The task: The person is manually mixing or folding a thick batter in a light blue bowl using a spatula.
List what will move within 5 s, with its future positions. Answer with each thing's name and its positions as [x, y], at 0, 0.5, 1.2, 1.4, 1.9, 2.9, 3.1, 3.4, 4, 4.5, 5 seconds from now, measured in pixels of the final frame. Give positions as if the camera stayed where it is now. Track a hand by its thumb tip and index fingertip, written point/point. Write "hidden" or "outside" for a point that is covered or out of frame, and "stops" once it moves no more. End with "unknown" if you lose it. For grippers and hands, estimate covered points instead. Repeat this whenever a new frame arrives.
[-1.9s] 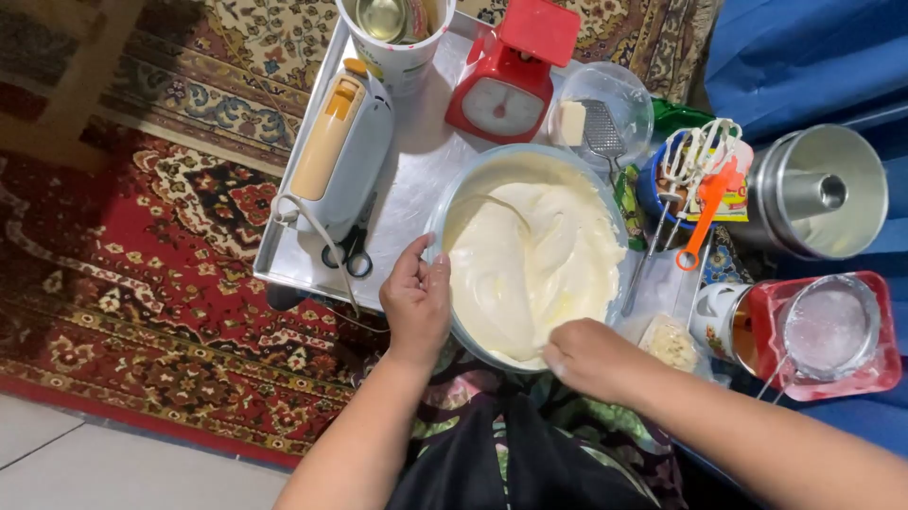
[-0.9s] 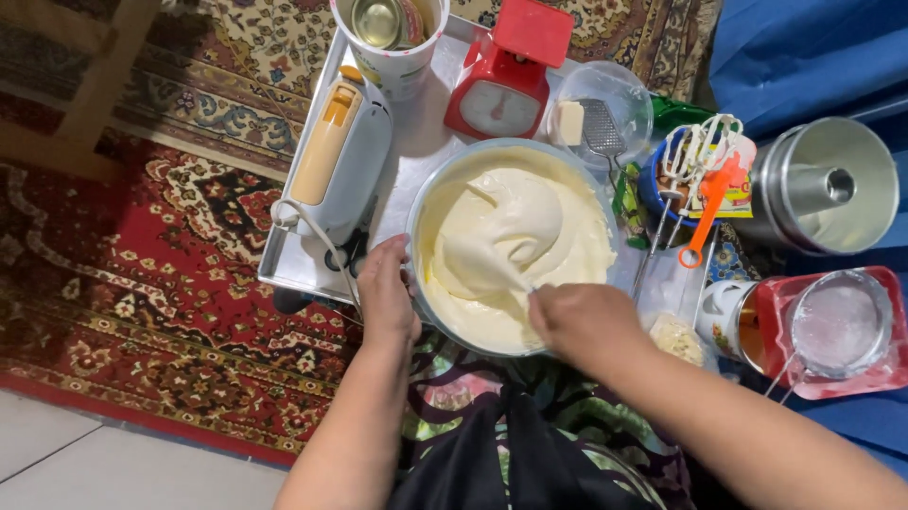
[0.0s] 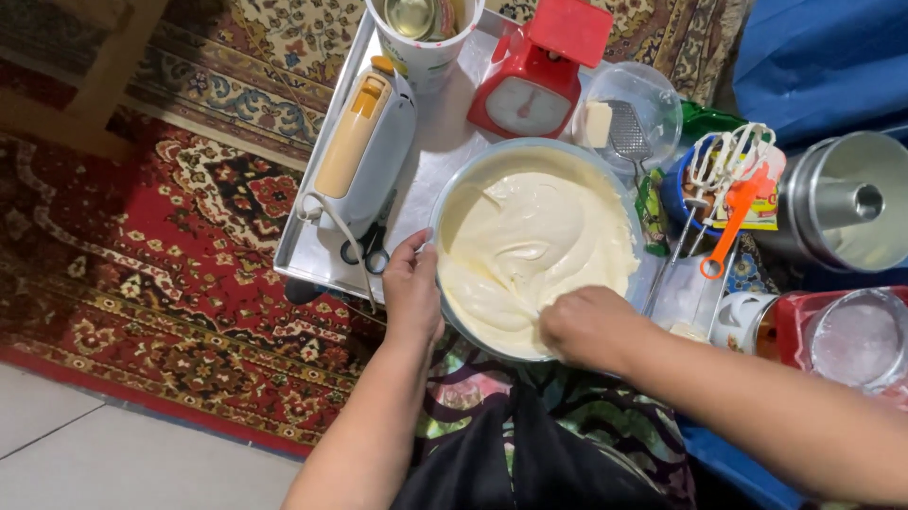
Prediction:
light blue mixing bowl: [536, 249] [550, 257] [551, 254] [545, 256] [550, 258] [554, 263] stops
blue-handled spatula: [526, 309] [501, 294] [627, 300] [608, 244] [583, 183] [558, 355] [567, 317] [633, 267] [609, 301] [581, 361] [562, 291]
left hand: [426, 246]/[425, 232] [441, 254]/[440, 242] [465, 280]/[444, 222] [477, 262]/[443, 223] [478, 266]/[450, 230] [486, 266]/[460, 235] [483, 262]/[457, 233] [480, 259]/[454, 226] [480, 261]/[456, 227] [495, 271]/[470, 236] [482, 265]/[457, 235]
right hand: [548, 335]/[564, 335] [506, 291]/[515, 311] [651, 323]/[643, 323] [631, 262]/[665, 265] [619, 188]/[608, 179] [556, 346]/[574, 388] [587, 306]/[598, 343] [665, 271]/[670, 316] [630, 332]/[676, 360] [583, 359]/[610, 383] [579, 286]/[592, 314]

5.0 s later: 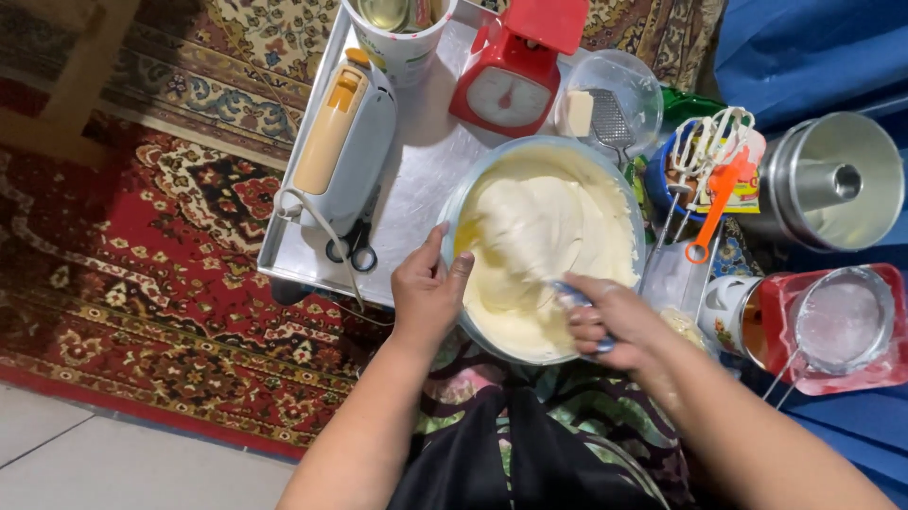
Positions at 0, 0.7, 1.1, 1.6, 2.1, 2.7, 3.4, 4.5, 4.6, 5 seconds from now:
blue-handled spatula: [548, 280] [555, 276] [519, 238] [524, 336] [528, 257] [612, 289] [524, 181] [570, 248] [586, 224] [555, 187]
left hand: [467, 257]/[441, 228] [413, 230]/[424, 218] [443, 243]/[433, 222] [457, 253]/[446, 229] [470, 259]/[458, 234] [436, 257]/[424, 232] [450, 282]/[436, 236] [453, 280]/[438, 230] stops
right hand: [565, 275]/[578, 302] [572, 310]/[597, 328] [538, 274]/[560, 287] [530, 333]/[553, 359] [538, 254]/[541, 274] [640, 310]/[633, 333] [558, 189]/[548, 175] [592, 255]/[594, 289] [602, 249]/[613, 261] [596, 200]/[594, 196]

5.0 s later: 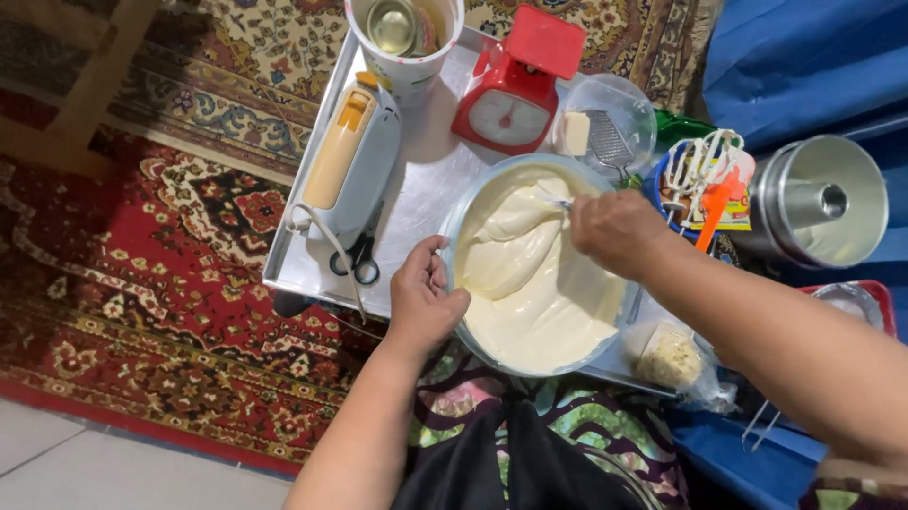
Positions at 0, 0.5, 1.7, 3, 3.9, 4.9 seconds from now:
blue-handled spatula: [556, 204] [564, 302] [597, 249] [575, 236] [564, 281] [536, 329]
right hand: [596, 217]/[595, 213] [589, 322]/[596, 326] [622, 286]/[629, 295] [598, 264]/[610, 276] [587, 278]/[595, 308] [541, 320]/[549, 347]

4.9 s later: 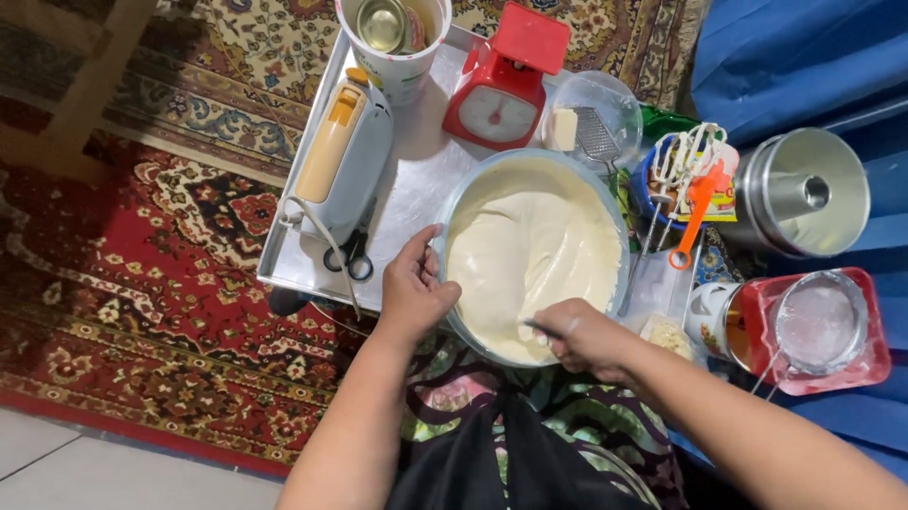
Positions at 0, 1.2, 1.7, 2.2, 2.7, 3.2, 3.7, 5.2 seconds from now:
blue-handled spatula: [526, 322] [515, 341] [597, 280] [575, 202] [501, 221] [544, 307] [500, 228] [546, 274]
left hand: [448, 289]/[435, 230] [447, 290]/[435, 229] [433, 280]/[414, 237] [439, 282]/[426, 237] [451, 291]/[430, 228] [444, 286]/[429, 228] [453, 284]/[437, 232] [460, 274]/[436, 233]
right hand: [531, 312]/[539, 338] [518, 337]/[534, 368] [627, 279]/[631, 313] [595, 228]/[611, 231] [524, 227]/[534, 234] [593, 319]/[599, 328] [533, 231]/[523, 223] [575, 271]/[583, 300]

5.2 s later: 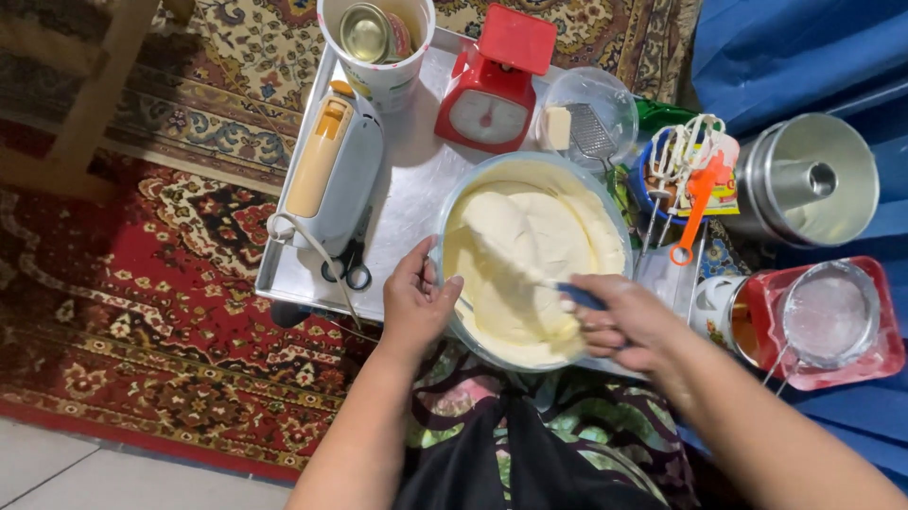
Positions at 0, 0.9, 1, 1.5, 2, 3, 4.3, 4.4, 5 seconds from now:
blue-handled spatula: [542, 278] [573, 185] [597, 206] [602, 341] [527, 317] [572, 286] [593, 291] [568, 278] [541, 359]
left hand: [457, 280]/[431, 241] [451, 278]/[426, 240] [452, 281]/[429, 241] [468, 283]/[446, 248] [463, 278]/[443, 244] [451, 277]/[436, 240] [444, 295]/[432, 298] [432, 297]/[423, 291] [476, 318]/[457, 291]
right hand: [572, 273]/[580, 303] [604, 186]/[601, 185] [615, 219]/[624, 225] [609, 334]/[630, 356] [545, 306]/[563, 337] [596, 318]/[609, 318] [607, 318]/[632, 333] [589, 304]/[617, 319] [555, 355]/[569, 385]

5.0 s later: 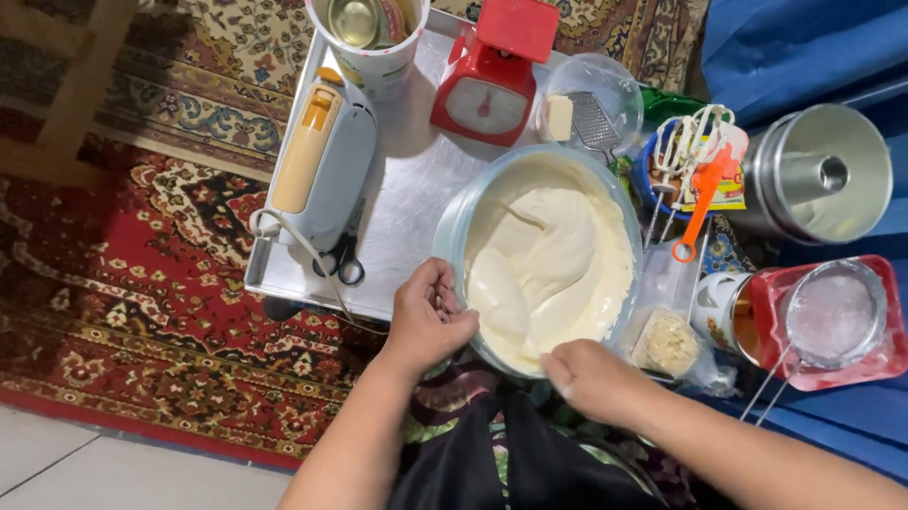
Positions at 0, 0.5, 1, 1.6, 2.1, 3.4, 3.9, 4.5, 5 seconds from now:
light blue mixing bowl: [538, 261] [529, 257] [526, 253] [516, 232] [535, 262] [524, 248] [532, 260] [518, 251] [525, 245]
blue-handled spatula: [536, 360] [573, 266] [596, 273] [568, 274] [511, 324] [574, 255] [527, 361] [609, 259] [550, 297]
left hand: [470, 318]/[451, 289] [436, 294]/[423, 261] [441, 309]/[427, 301] [448, 298]/[414, 257] [460, 318]/[440, 260] [438, 261]/[416, 233] [442, 271]/[429, 238] [418, 267]/[402, 239] [435, 261]/[432, 277]
right hand: [551, 356]/[565, 386] [598, 268]/[596, 290] [608, 306]/[641, 319] [588, 285]/[602, 300] [524, 313]/[529, 345] [605, 283]/[618, 296] [532, 359]/[548, 395] [636, 257]/[641, 288] [568, 323]/[594, 327]

